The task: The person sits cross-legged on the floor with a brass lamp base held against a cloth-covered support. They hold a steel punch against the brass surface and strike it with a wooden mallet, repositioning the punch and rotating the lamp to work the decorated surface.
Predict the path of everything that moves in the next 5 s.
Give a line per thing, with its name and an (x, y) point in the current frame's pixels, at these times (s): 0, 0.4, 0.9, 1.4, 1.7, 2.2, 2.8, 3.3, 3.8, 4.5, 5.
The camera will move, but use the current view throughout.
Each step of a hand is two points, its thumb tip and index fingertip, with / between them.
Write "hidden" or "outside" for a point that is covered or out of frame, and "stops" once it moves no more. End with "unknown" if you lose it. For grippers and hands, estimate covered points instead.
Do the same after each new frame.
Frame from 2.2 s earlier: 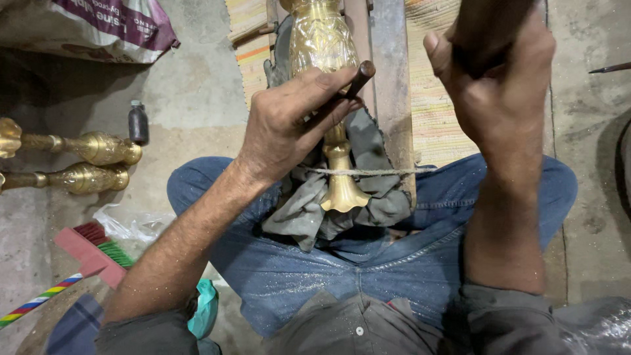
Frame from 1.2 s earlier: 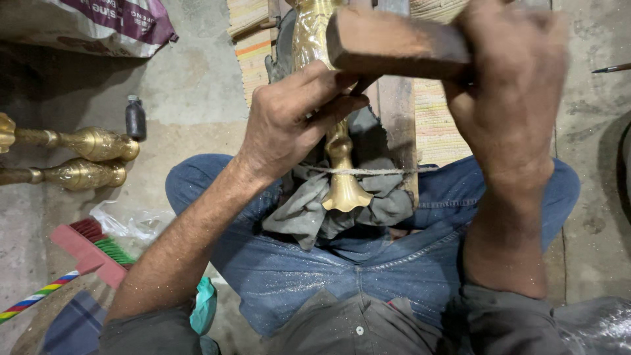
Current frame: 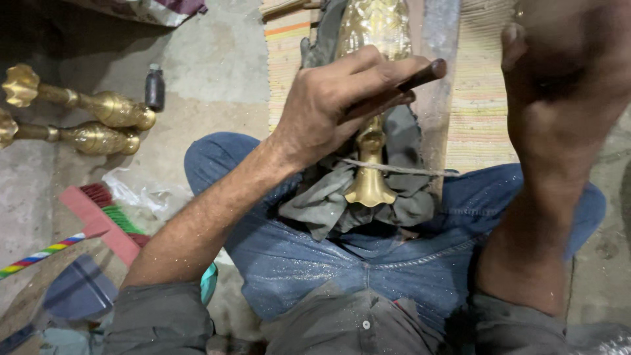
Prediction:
steel punch: (412, 81) (407, 84) (407, 81) (275, 46) (312, 52) (372, 87) (358, 78) (359, 82) (360, 85) hidden hidden
wooden block mallet: (562, 39) (492, 46) (568, 43) (399, 13) (442, 18) (433, 18) (443, 38) (439, 76) (456, 55) (442, 67) (441, 67)
engraved brass lamp base: (374, 51) (374, 51) (374, 51) (367, 80) (373, 74) (366, 56) (372, 108) stops
left hand: (405, 103)/(419, 67) (399, 104)/(414, 67) (395, 104)/(411, 71) (281, 44)/(266, 18) (322, 66)/(310, 33) (386, 95)/(374, 67) (371, 95)/(357, 70) (362, 99)/(340, 71) (371, 97)/(353, 79) (373, 94)/(358, 73) (374, 94)/(359, 73)
right hand: (508, 63)/(551, 10) (502, 73)/(525, 53) (499, 49)/(521, 39) (381, 71)/outside (393, 67)/outside (398, 62)/outside (515, 70)/(526, 33) (527, 90)/(539, 56) (530, 91)/(538, 63) (527, 74)/(522, 59) (521, 72)/(525, 68)

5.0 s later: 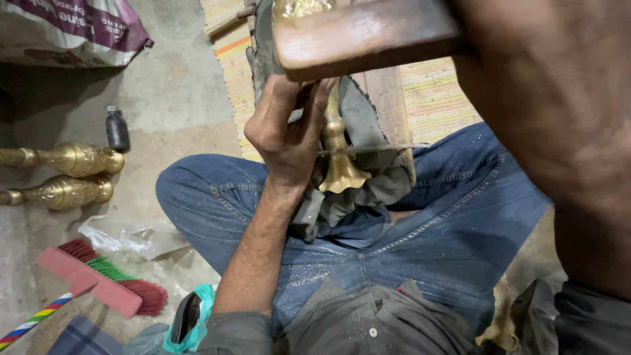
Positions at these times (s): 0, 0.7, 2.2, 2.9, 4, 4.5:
wooden block mallet: (385, 37) (387, 32) (438, 10) (385, 24) (386, 15) (385, 27)
right hand: (458, 25)/(459, 19) (440, 36)/(452, 32) (424, 26)/(431, 14) (443, 29)/(442, 22) (428, 33)/(433, 18) (437, 24)/(431, 7)

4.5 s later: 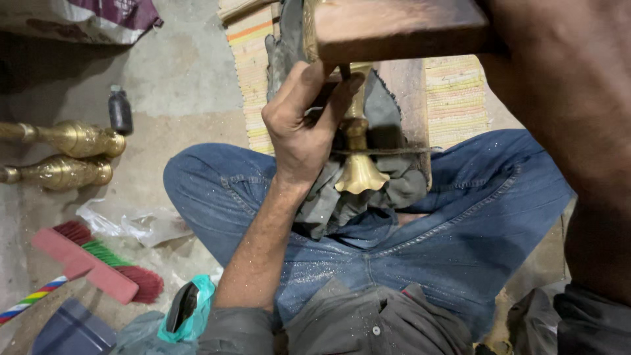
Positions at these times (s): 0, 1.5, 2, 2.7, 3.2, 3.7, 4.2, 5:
steel punch: (345, 72) (350, 65) (233, 45) (348, 53) (329, 55) (334, 55) (333, 53) hidden
wooden block mallet: (414, 28) (487, 6) (437, 12) (404, 30) (393, 43) (396, 49) (419, 13) (382, 34)
engraved brass lamp base: (356, 75) (356, 75) (356, 75) (346, 51) (345, 51) (347, 57) (351, 81) (351, 81)
left hand: (355, 86)/(344, 56) (360, 89)/(349, 53) (252, 57)/(244, 34) (360, 73)/(342, 32) (349, 69)/(330, 37) (352, 65)/(334, 36) (351, 70)/(333, 40) (338, 77)/(318, 62)
right hand: (470, 29)/(466, 11) (467, 33)/(475, 12) (407, 63)/(442, 24) (377, 93)/(392, 51) (371, 100)/(396, 71) (374, 91)/(399, 62) (436, 54)/(448, 8) (476, 3)/outside

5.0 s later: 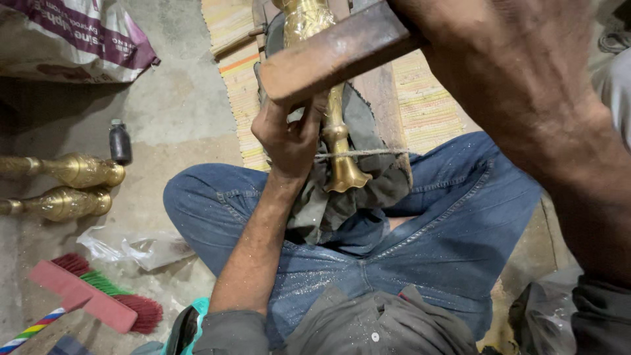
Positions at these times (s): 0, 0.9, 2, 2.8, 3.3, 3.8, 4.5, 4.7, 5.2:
steel punch: hidden hidden hidden hidden (305, 77) (305, 81) (306, 87) (306, 91) (316, 72)
wooden block mallet: (355, 49) (360, 44) hidden (350, 38) (414, 15) (351, 43) (355, 44) (356, 45) (361, 26)
left hand: (322, 92)/(303, 80) (322, 88)/(302, 72) (322, 87)/(300, 69) (321, 85)/(300, 65) (324, 85)/(306, 61) (324, 85)/(305, 60) (326, 86)/(309, 60) (326, 85)/(309, 58) (332, 87)/(317, 61)
right hand: (430, 18)/(427, 2) outside unknown

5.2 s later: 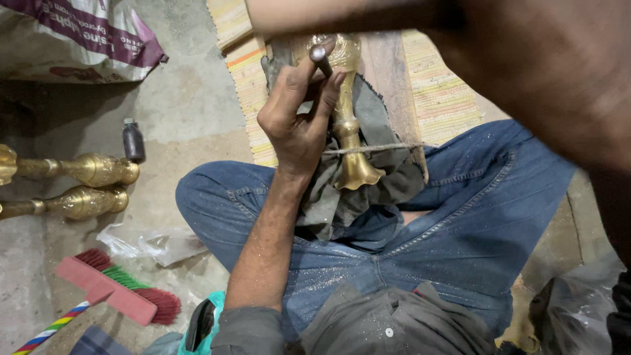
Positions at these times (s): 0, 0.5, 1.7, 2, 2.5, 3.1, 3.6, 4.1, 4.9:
steel punch: (323, 65) (326, 59) (345, 64) (355, 64) (337, 71) (349, 73) (359, 75) (359, 73) (358, 80)
wooden block mallet: (370, 14) (437, 14) (405, 15) (429, 8) outside (431, 29) outside outside (435, 17)
left hand: (341, 80)/(324, 53) (344, 79)/(325, 48) (354, 77)/(343, 49) (365, 78)/(351, 50) (351, 90)/(338, 63) (369, 98)/(355, 79) (371, 95)/(352, 68) stops
right hand: (428, 20)/(439, 9) (426, 14)/(441, 18) (455, 2)/outside outside (465, 9)/outside (485, 5)/outside outside outside (475, 5)/outside

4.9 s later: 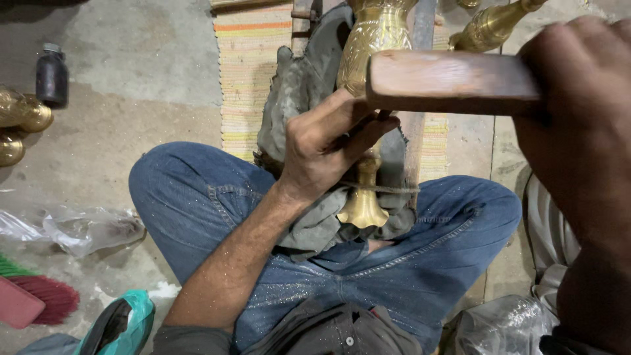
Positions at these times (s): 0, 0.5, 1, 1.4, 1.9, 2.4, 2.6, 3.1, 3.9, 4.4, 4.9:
steel punch: (383, 115) (387, 106) (244, 42) (346, 82) (385, 97) (389, 96) (387, 95) (391, 96) (394, 100) stops
wooden block mallet: (468, 84) (498, 66) (390, 36) (409, 43) (432, 56) (513, 85) (510, 86) (499, 86) (448, 81) (505, 93) (450, 75)
engraved brass lamp base: (361, 79) (361, 79) (369, 94) (370, 87) (373, 74) stops
left hand: (390, 131)/(385, 103) (386, 133)/(385, 100) (264, 54)/(247, 19) (354, 104)/(351, 69) (373, 118)/(384, 86) (378, 121)/(393, 85) (373, 122)/(391, 82) (379, 123)/(396, 86) (384, 126)/(395, 96) (382, 125)/(397, 89) (383, 127)/(402, 94)
right hand: (505, 89)/(528, 85) (492, 89)/(523, 77) (377, 100)/outside (379, 93)/outside (441, 84)/(460, 50) (468, 83)/(483, 84) (464, 95)/(482, 102) (458, 101)/(478, 106) (471, 99)/(489, 86) (464, 103)/(487, 90) (472, 101)/(479, 92)

